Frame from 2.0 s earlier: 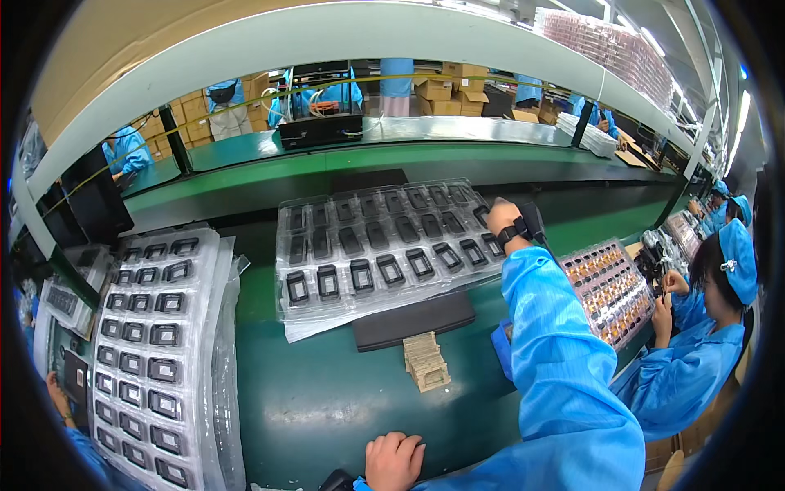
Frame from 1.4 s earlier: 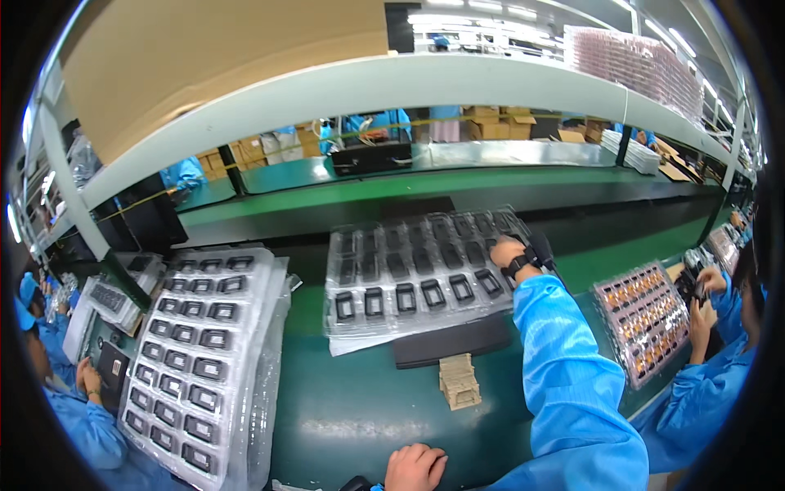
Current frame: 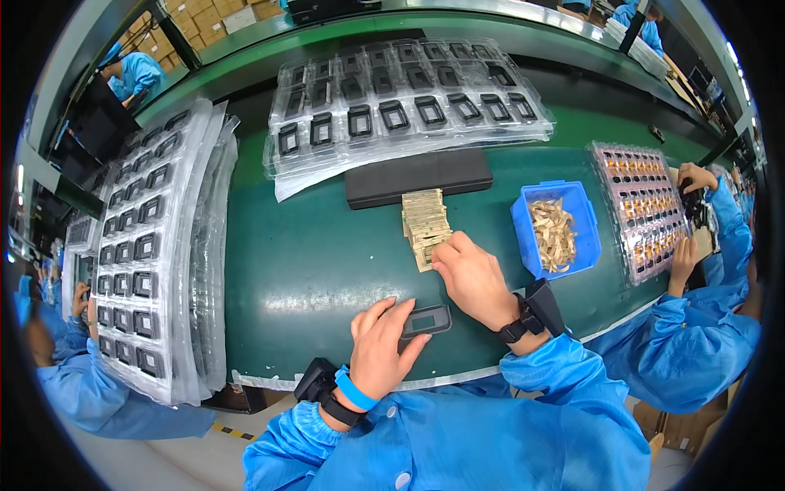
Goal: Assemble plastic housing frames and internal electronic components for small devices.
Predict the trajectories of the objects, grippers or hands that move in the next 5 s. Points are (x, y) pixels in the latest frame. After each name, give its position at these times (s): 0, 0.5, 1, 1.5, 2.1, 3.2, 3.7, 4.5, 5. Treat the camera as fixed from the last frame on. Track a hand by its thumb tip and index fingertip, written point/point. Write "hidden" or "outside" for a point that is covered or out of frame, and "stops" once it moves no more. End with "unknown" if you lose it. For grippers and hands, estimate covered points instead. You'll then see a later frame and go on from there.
small screen lens with tan adhesive backing: (432, 255) (428, 261) (429, 294) (445, 294) (445, 301) (470, 296) (472, 293) (496, 270) (473, 271)
left hand: (424, 342)/(413, 306) (424, 342)/(412, 307) (409, 310)/(411, 316) (425, 318)/(425, 315) (427, 323)/(433, 325) (446, 309)/(451, 311) (450, 305)/(453, 310) (466, 299)/(459, 283) (472, 303)/(470, 302)
right hand: (438, 268)/(438, 263) (439, 277)/(435, 268) (445, 303)/(443, 296) (444, 323)/(442, 313) (444, 323)/(445, 321) (569, 222)/(573, 218) (571, 227)/(572, 211) (513, 282)/(514, 275) (485, 311)/(489, 294)

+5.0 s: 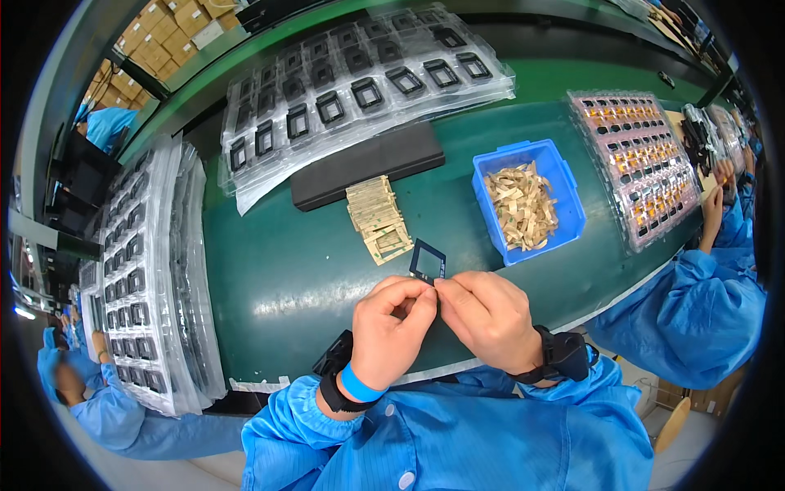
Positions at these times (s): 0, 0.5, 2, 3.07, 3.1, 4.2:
small screen lens with tan adhesive backing: (428, 261) (429, 279) (469, 261) (396, 318) stops
left hand: (431, 297)/(432, 295) (431, 303)/(433, 301) (442, 263)/(449, 273) (385, 348)/(365, 314) (385, 349)/(365, 315) (386, 348)/(378, 336)
right hand: (447, 303)/(445, 287) (450, 302)/(450, 292) (492, 294)/(494, 280) (411, 316)/(417, 314) stops

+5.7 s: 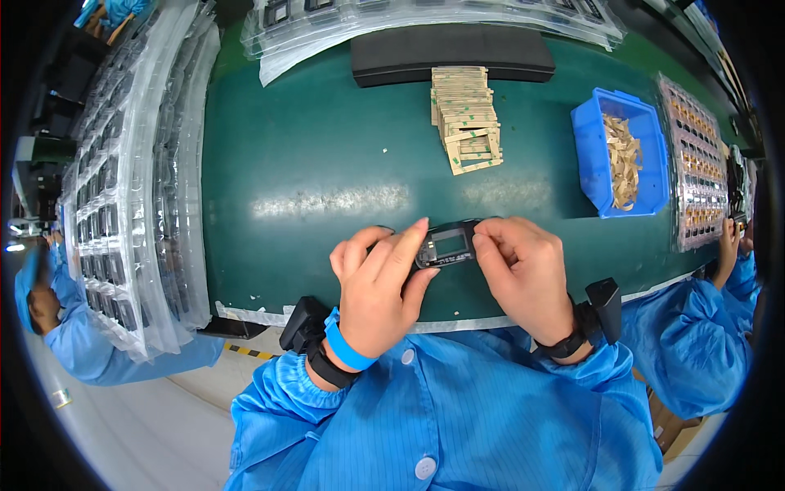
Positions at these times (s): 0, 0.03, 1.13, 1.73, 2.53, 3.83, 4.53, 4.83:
black plastic housing frame: (446, 244) (447, 244) (452, 248) (454, 248) (438, 243) (423, 243) (440, 247) (445, 252)
left hand: (426, 279)/(427, 233) (426, 278)/(423, 229) (441, 226)/(446, 208) (444, 226)/(448, 211) (427, 282)/(444, 265) (433, 279)/(450, 262) (428, 283)/(444, 270) (439, 280)/(428, 229)
right hand: (482, 244)/(483, 238) (484, 242)/(484, 235) (473, 231)/(475, 221) (476, 222)/(481, 224) (482, 259)/(462, 240) (443, 236)/(437, 230) (647, 181)/(647, 175) (608, 206)/(614, 199)

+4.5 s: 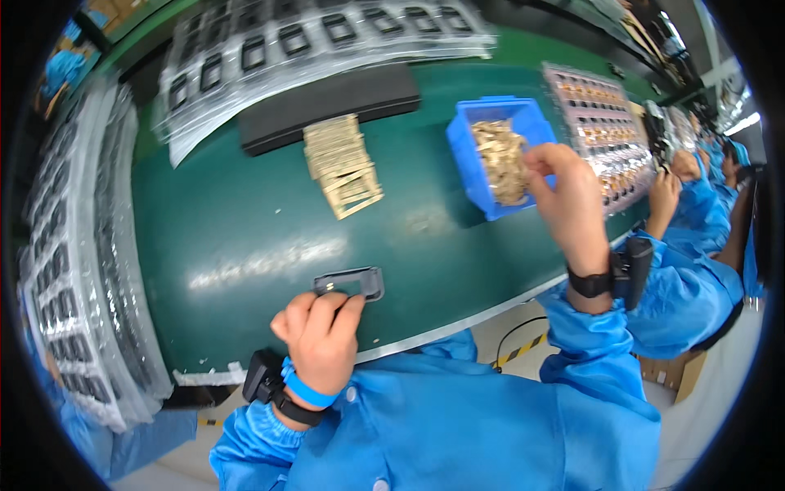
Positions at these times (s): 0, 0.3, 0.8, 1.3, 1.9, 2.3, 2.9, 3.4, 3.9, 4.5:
black plastic housing frame: (350, 285) (353, 288) (354, 289) (349, 290) (362, 274) (368, 289) (367, 286) (383, 289) (375, 292) (375, 284)
left hand: (347, 319)/(357, 304) (357, 314)/(329, 271) (361, 316)/(318, 259) (364, 313)/(315, 254) (365, 314)/(337, 292) (360, 303)/(340, 263) (372, 316)/(355, 287) (386, 321)/(365, 297) (383, 322)/(364, 296) (369, 316)/(334, 267)
right hand: (538, 171)/(536, 165) (497, 207)/(500, 199) (400, 295)/(376, 280) (370, 287)/(368, 276) (394, 278)/(405, 278) (396, 284)/(396, 273) (383, 298)/(377, 284) (389, 278)/(401, 271) (398, 271)/(400, 270) (532, 170)/(538, 164)

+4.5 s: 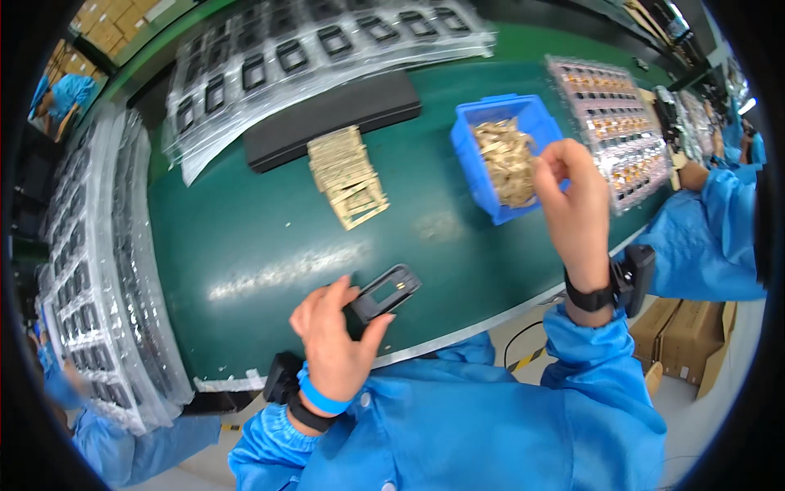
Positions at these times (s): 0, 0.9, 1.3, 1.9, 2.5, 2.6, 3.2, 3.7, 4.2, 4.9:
black plastic housing frame: (385, 293) (389, 287) (377, 293) (382, 267) (408, 11) (401, 10) hidden hidden outside outside
black plastic housing frame: hidden hidden hidden (358, 6) (358, 6) (358, 6) (352, 9) (359, 3) (357, 291) (361, 296)
left hand: (382, 325)/(343, 279) (375, 284)/(371, 279) (359, 288)/(357, 286) (358, 289)/(340, 267) (374, 301)/(364, 286) (377, 302)/(367, 290) (373, 297)/(365, 289) (376, 295)/(371, 289) (374, 303)/(328, 256) (382, 321)/(355, 276)
right hand: (536, 170)/(542, 163) (401, 283)/(396, 267) (394, 283)/(391, 271) (407, 260)/(418, 255) (420, 12)/(423, 23) (419, 6)/(423, 17) (348, 24)/(366, 21) (350, 8)/(371, 4) (387, 285)/(383, 269) (373, 235)/(374, 227)

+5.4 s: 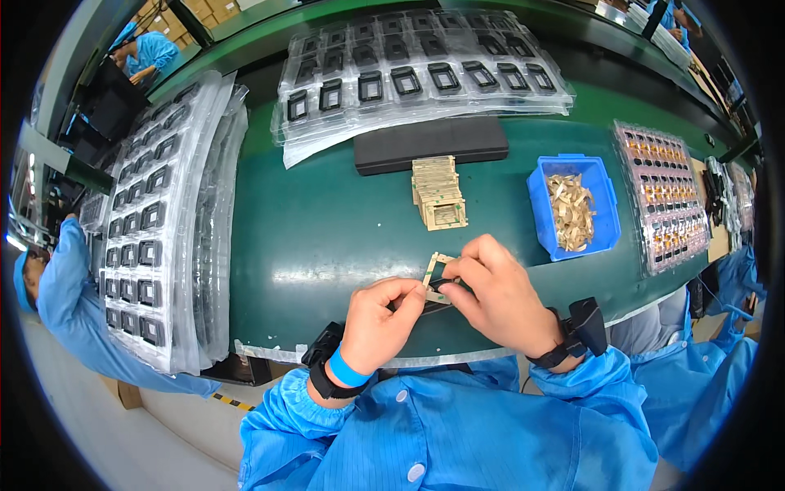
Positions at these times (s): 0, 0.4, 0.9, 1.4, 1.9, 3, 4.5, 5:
small screen lens with tan adhesive backing: (440, 277) (443, 273) (461, 281) (435, 275) (487, 274) (551, 261) (468, 271) (434, 298)
left hand: (421, 294)/(423, 295) (428, 298)/(431, 297) (434, 299)/(446, 301) (410, 289)/(421, 291) (457, 285)/(465, 285) (531, 268)/(530, 266) (425, 308)/(416, 280) (421, 329)/(401, 296)
right hand: (450, 292)/(450, 282) (441, 303)/(446, 292) (451, 313)/(454, 304) (587, 201)/(586, 191) (514, 268)/(506, 263) (571, 266)/(577, 260) (487, 279)/(490, 274) (451, 298)/(453, 297)

